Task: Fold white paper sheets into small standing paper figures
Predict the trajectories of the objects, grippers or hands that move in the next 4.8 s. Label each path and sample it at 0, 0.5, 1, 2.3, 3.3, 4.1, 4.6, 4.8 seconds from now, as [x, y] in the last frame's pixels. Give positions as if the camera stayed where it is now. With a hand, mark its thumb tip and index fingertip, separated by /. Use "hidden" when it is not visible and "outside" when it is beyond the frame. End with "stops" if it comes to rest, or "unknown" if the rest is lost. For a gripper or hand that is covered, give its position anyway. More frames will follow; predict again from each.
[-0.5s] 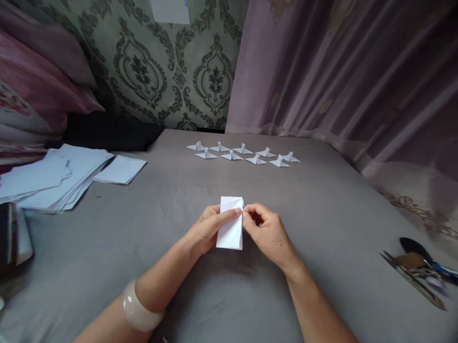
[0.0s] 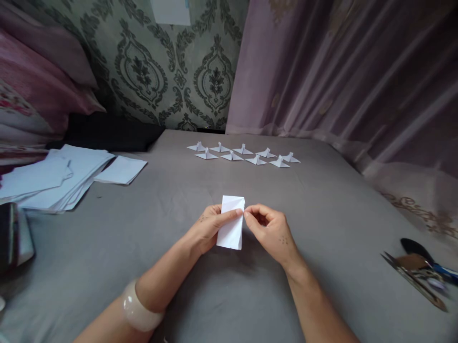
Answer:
small white paper sheet: [231, 223] [231, 223] [230, 224] [233, 229] [229, 232] [226, 236] [226, 220] [223, 212]
left hand: [245, 211]/[241, 216] [244, 213]/[241, 216] [245, 213]/[242, 216] [248, 218]/[245, 216] [242, 211]/[241, 216] [242, 213]/[239, 218] [231, 201]/[229, 204] [223, 199]/[221, 197]
right hand: [245, 215]/[244, 217] [245, 214]/[243, 218] [249, 214]/[245, 219] [247, 212]/[245, 215] [246, 215]/[243, 220] [247, 216]/[244, 220] [252, 206]/[248, 208] [246, 206]/[245, 206]

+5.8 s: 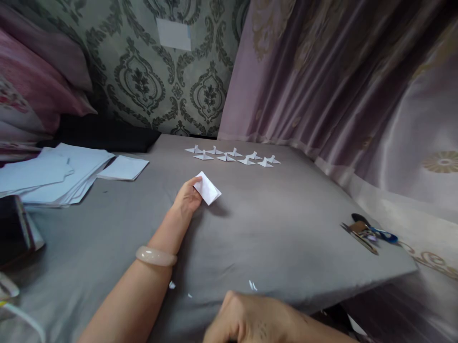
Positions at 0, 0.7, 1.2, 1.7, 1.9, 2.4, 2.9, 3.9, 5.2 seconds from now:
small white paper sheet: [207, 189] [209, 193] [214, 197] [231, 203] [233, 204] [233, 197] stops
left hand: [205, 180]/[203, 177] [207, 184]/[208, 179] [213, 188]/[215, 183] [230, 194]/[232, 190] [218, 194]/[222, 185] [228, 205]/[230, 206] [227, 199]/[226, 204] [229, 207]/[229, 204] [224, 198]/[223, 202]

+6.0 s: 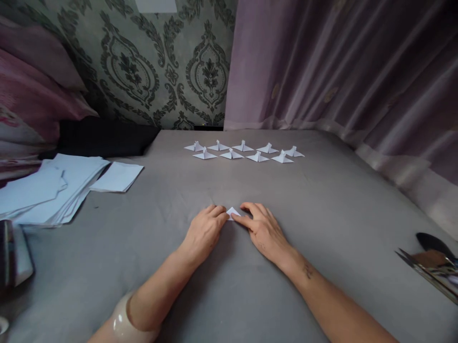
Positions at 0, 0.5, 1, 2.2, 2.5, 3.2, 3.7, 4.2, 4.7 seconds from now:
small white paper sheet: [233, 213] [233, 216] [237, 218] [244, 228] [244, 229] [241, 216] [238, 219] [237, 222] [237, 223]
left hand: [221, 220]/[230, 221] [213, 226]/[221, 226] [231, 221]/[232, 220] [240, 226]/[246, 219] [241, 226]/[247, 218] [238, 222]/[236, 208] [233, 216]/[231, 200] [231, 215]/[231, 203] [230, 217]/[232, 210]
right hand: [246, 220]/[230, 216] [261, 225]/[243, 221] [263, 222]/[248, 215] [255, 234]/[246, 223] [253, 236]/[245, 226] [255, 219]/[250, 218] [250, 220]/[249, 219] [248, 224]/[246, 222] [248, 228]/[247, 212]

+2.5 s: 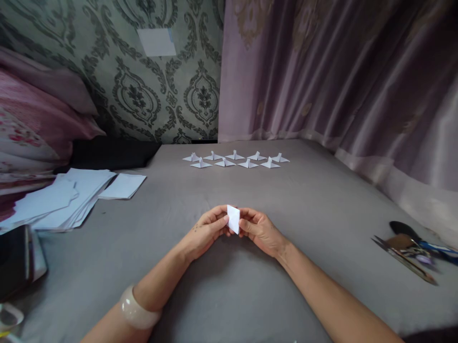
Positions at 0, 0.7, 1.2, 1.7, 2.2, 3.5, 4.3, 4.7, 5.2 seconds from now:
small white paper sheet: [233, 219] [231, 210] [229, 213] [228, 215] [228, 217] [230, 217] [230, 226] [229, 231] [231, 226]
left hand: [230, 216]/[236, 211] [229, 214]/[227, 205] [224, 209]/[223, 198] [222, 208]/[223, 200] [222, 210]/[224, 206] [226, 212]/[226, 217] [230, 217]/[232, 221] [230, 215]/[231, 219] [230, 215]/[232, 216]
right hand: [239, 222]/[234, 217] [243, 210]/[240, 212] [238, 212]/[239, 213] [237, 215]/[237, 216] [237, 219]/[237, 207] [239, 215]/[239, 225] [240, 223]/[229, 221] [241, 230]/[228, 218] [239, 222]/[237, 225]

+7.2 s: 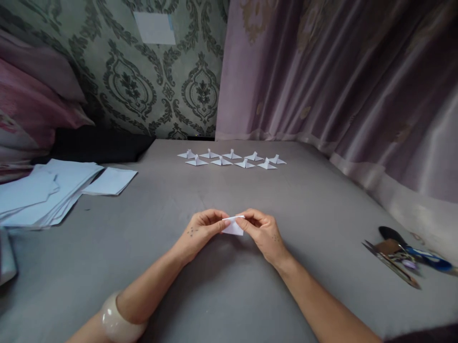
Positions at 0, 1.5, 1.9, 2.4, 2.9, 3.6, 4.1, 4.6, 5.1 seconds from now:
small white paper sheet: [233, 225] [232, 210] [236, 204] [230, 201] [231, 204] [239, 209] [240, 208] [242, 204] [242, 210]
left hand: [232, 220]/[230, 223] [232, 211]/[231, 206] [234, 205]/[236, 204] [228, 200]/[231, 197] [231, 202]/[232, 200] [237, 211]/[239, 209] [240, 210]/[241, 206] [236, 210]/[230, 193] [240, 215]/[236, 212]
right hand: [238, 219]/[236, 221] [242, 209]/[242, 207] [248, 210]/[242, 199] [244, 219]/[236, 203] [243, 222]/[232, 208] [249, 212]/[244, 204] [242, 216]/[242, 202] [251, 205]/[246, 208] [245, 212]/[248, 195]

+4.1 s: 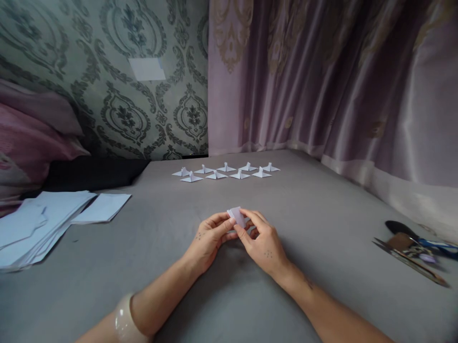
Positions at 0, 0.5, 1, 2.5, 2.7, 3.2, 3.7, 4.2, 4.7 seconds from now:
left hand: [236, 220]/[237, 215] [232, 220]/[225, 204] [237, 225]/[233, 223] [220, 206]/[224, 209] [223, 208]/[228, 212] [221, 205]/[225, 213] [221, 206]/[227, 213] [233, 221]/[230, 212] [220, 220]/[214, 208]
right hand: [239, 226]/[238, 211] [248, 213]/[243, 217] [242, 221]/[244, 204] [244, 224]/[241, 221] [240, 221]/[238, 224] [238, 226]/[234, 229] [236, 226]/[235, 229] [239, 220]/[241, 224] [243, 221]/[240, 220]

